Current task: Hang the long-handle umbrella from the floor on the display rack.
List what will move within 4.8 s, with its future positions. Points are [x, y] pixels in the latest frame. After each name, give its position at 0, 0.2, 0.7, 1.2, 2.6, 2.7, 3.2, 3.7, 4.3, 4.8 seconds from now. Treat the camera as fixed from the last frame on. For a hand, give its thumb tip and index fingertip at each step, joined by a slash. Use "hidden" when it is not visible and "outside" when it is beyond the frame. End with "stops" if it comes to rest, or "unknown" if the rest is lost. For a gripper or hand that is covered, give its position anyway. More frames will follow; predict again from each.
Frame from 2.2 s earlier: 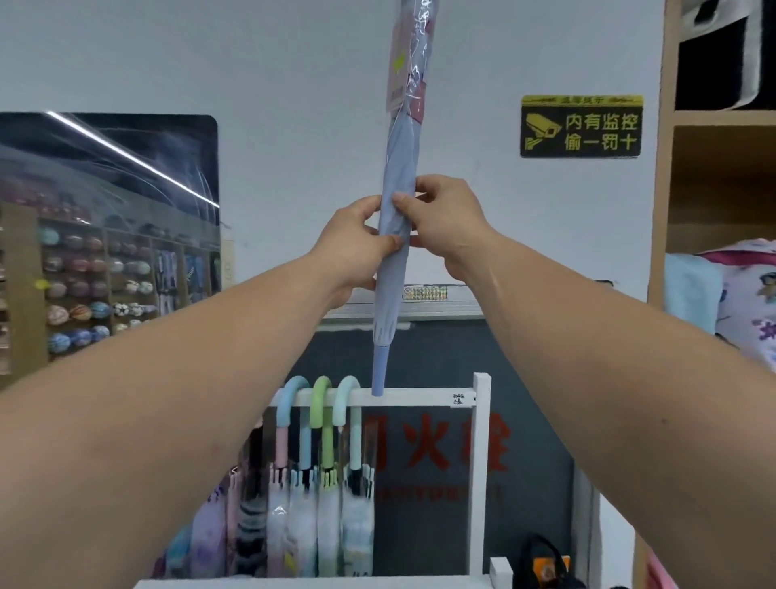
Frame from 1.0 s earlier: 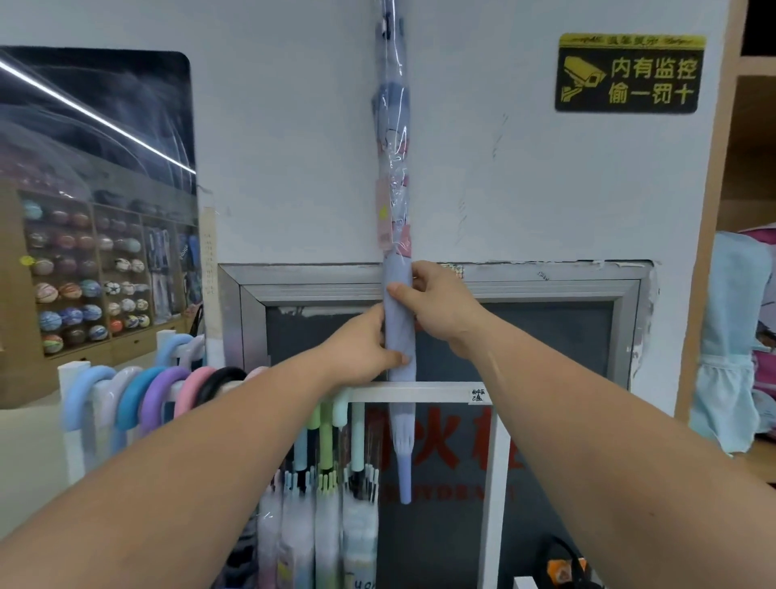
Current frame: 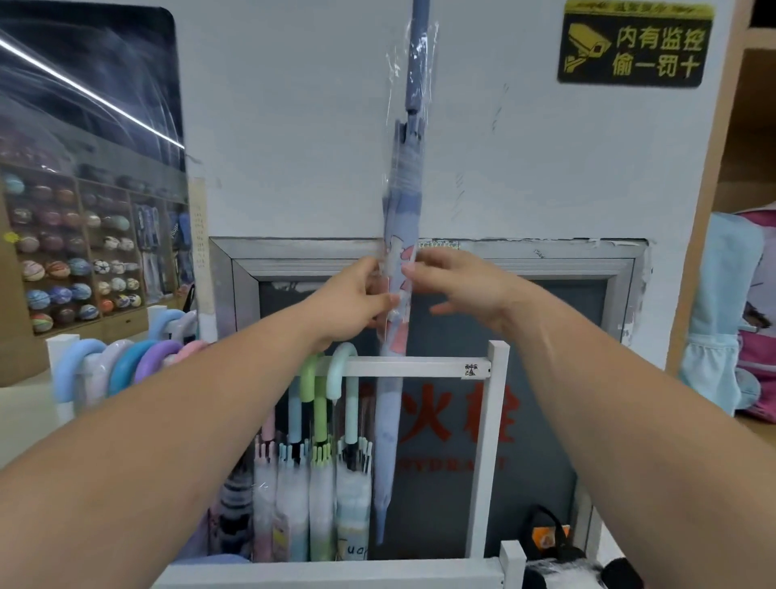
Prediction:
lavender-blue long-handle umbrella: [398, 285] [399, 300] [390, 378] [384, 416] [384, 488] [384, 497] [379, 525] [385, 530] [385, 530] hidden
left hand: [396, 298]/[401, 271] [398, 315]/[398, 285] [392, 267]/[389, 249] [401, 316]/[396, 296] [412, 331]/[401, 298] [411, 349]/[399, 308] [397, 402]/[381, 351] [382, 407]/[355, 317] outside unknown
right hand: [401, 266]/[393, 265] [398, 258]/[395, 255] [383, 333]/[384, 322] [395, 277]/[396, 263] [397, 288]/[394, 279] [385, 303]/[384, 289] [376, 359]/[388, 345] [411, 382]/[420, 352] outside unknown

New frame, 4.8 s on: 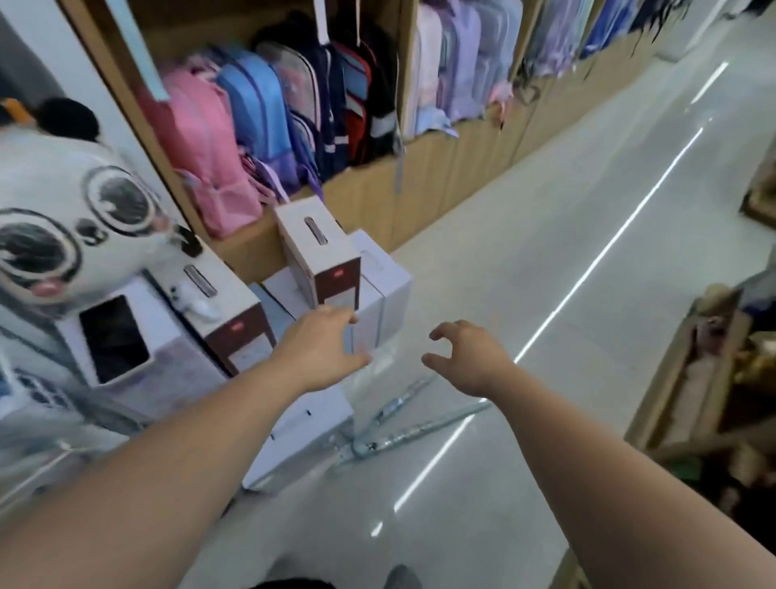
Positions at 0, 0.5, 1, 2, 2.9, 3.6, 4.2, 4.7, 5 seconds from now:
mint umbrella with pink print and blue handle: [387, 412] [387, 412] [387, 412] [426, 404] [451, 297] [368, 191] outside outside hidden
left hand: [373, 356]/[355, 319] [408, 385]/[394, 373] [417, 400]/[405, 391] [419, 399]/[414, 396] [497, 276]/[480, 267] [412, 288]/[409, 258] [155, 131]/[142, 108] unknown
right hand: [421, 355]/[431, 337] [451, 382]/[456, 375] [433, 385]/[433, 377] [438, 381]/[435, 376] [518, 274]/[521, 274] [404, 168]/[390, 176] [235, 264]/[215, 235] outside unknown

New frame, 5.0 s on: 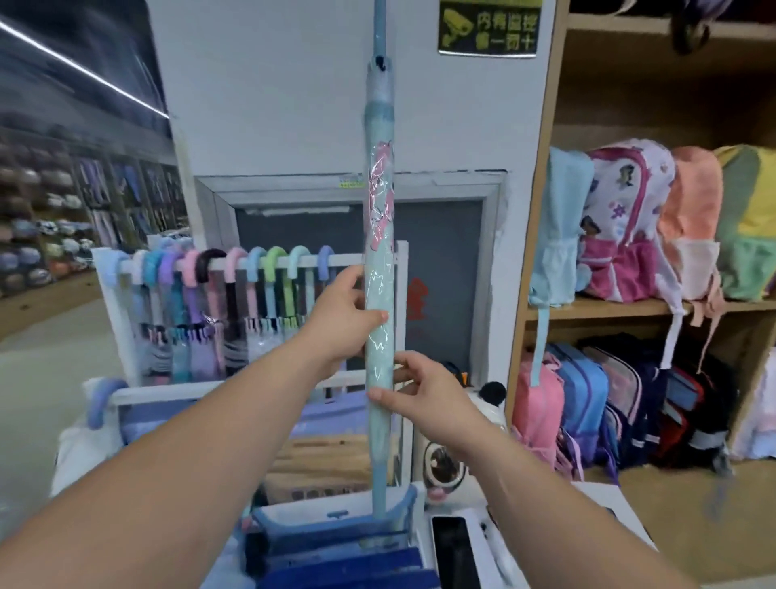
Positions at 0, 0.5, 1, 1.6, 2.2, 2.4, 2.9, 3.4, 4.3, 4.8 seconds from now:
mint umbrella with pink print and blue handle: [381, 197] [352, 86] [350, 24] [348, 10] [334, 80] [343, 101] [359, 150] [354, 193] [355, 275] [350, 289]
left hand: [385, 316]/[384, 278] [364, 203]/[354, 162] [362, 183]/[352, 128] [356, 145]/[347, 91] [352, 201]/[344, 160] [356, 216]/[353, 177] [355, 185]/[341, 167] [361, 216]/[356, 201] [350, 205]/[349, 195] [355, 233]/[359, 224]
right hand: [371, 388]/[377, 365] [358, 271]/[361, 254] [354, 219]/[354, 200] [351, 178]/[353, 162] [359, 177]/[361, 174] [344, 176]/[346, 178] [344, 229]/[349, 213] [361, 185]/[355, 179] [353, 248]/[351, 239] [349, 215]/[346, 211]

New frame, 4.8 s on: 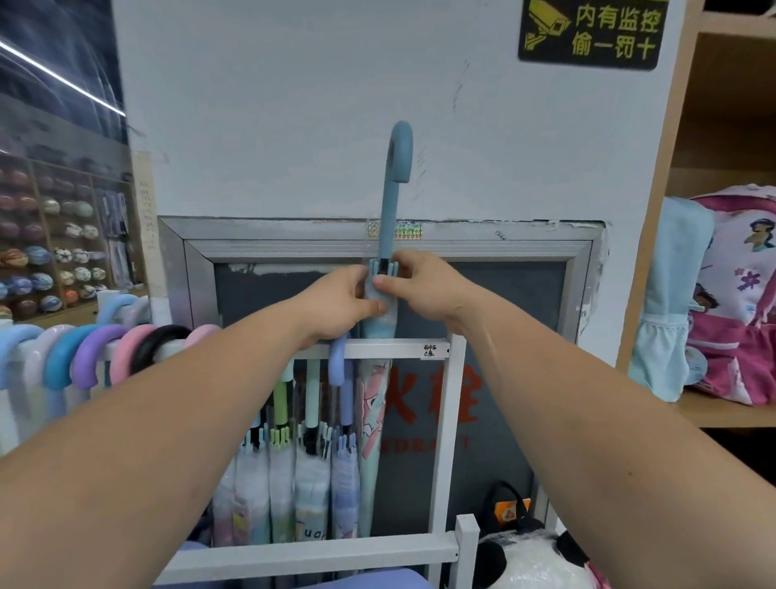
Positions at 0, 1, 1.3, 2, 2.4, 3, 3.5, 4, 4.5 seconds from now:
mint umbrella with pink print and blue handle: [373, 407] [377, 468] [372, 499] [373, 515] [369, 506] [372, 487] stops
left hand: [384, 305]/[390, 291] [404, 274]/[396, 257] [411, 334]/[395, 303] [379, 387]/[371, 321] [343, 385]/[341, 320] [329, 378]/[323, 311] outside/[597, 494] outside outside
right hand: [376, 278]/[371, 271] [410, 252]/[397, 241] [384, 300]/[380, 284] [373, 356]/[371, 324] [349, 361]/[348, 326] [358, 360]/[373, 319] outside/[688, 566] unknown

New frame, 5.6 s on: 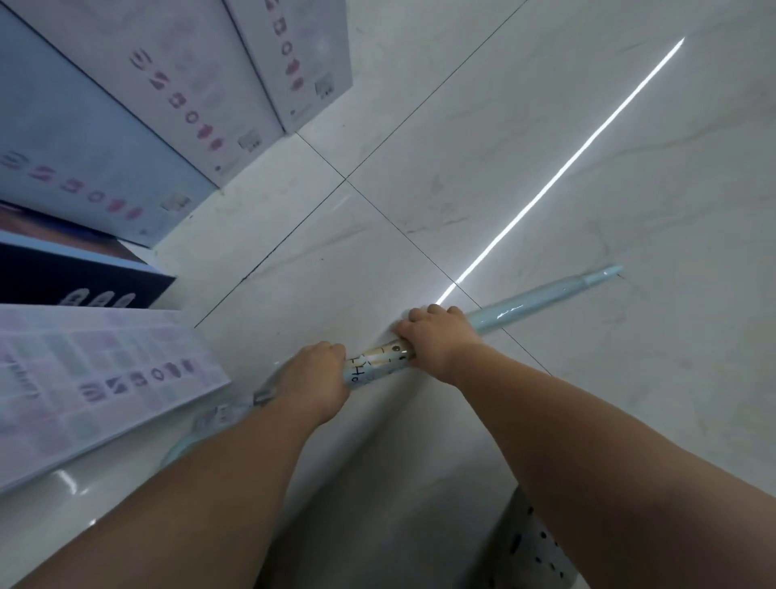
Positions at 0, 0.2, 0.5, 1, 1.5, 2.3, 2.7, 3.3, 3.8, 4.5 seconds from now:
pale mint umbrella with black lettering and yellow print: [382, 359] [411, 362] [680, 412] hidden hidden hidden hidden hidden hidden hidden
left hand: [348, 381]/[339, 368] [373, 387]/[363, 372] [576, 478]/[523, 412] unknown
right hand: [413, 351]/[400, 331] [445, 342]/[439, 338] [732, 364]/[729, 332] unknown

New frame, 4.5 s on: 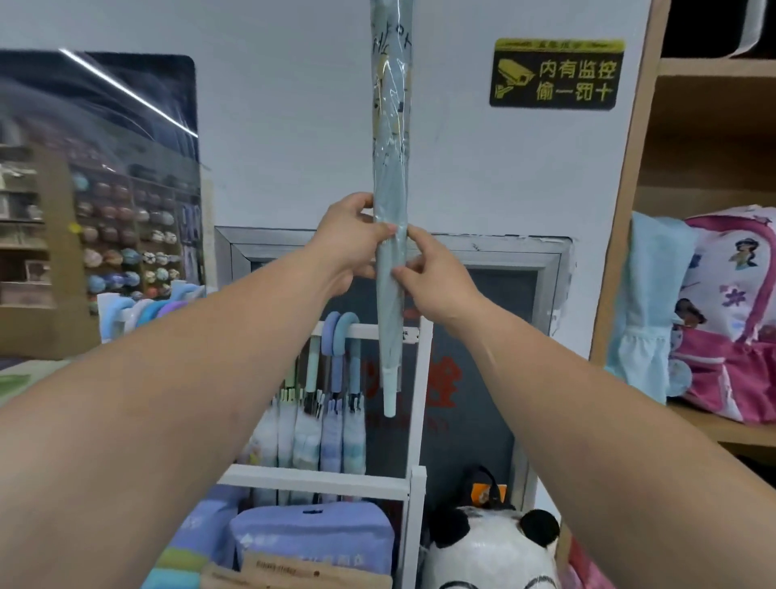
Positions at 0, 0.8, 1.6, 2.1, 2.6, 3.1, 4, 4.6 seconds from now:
pale mint umbrella with black lettering and yellow print: [390, 79] outside [395, 173] [383, 245] [386, 288] [383, 343] [373, 400] [368, 438]
left hand: [394, 227]/[394, 209] [386, 149]/[393, 131] [393, 282]/[396, 263] [387, 250]/[389, 239] [395, 266]/[398, 253] [388, 274]/[388, 255] [386, 312]/[393, 302] [365, 279]/[378, 289]
right hand: [394, 267]/[394, 227] [393, 187]/[396, 147] [394, 217]/[395, 216] [383, 284]/[381, 268] [402, 241]/[400, 236] [381, 287]/[384, 272] [384, 232]/[395, 216] [364, 317]/[375, 294]

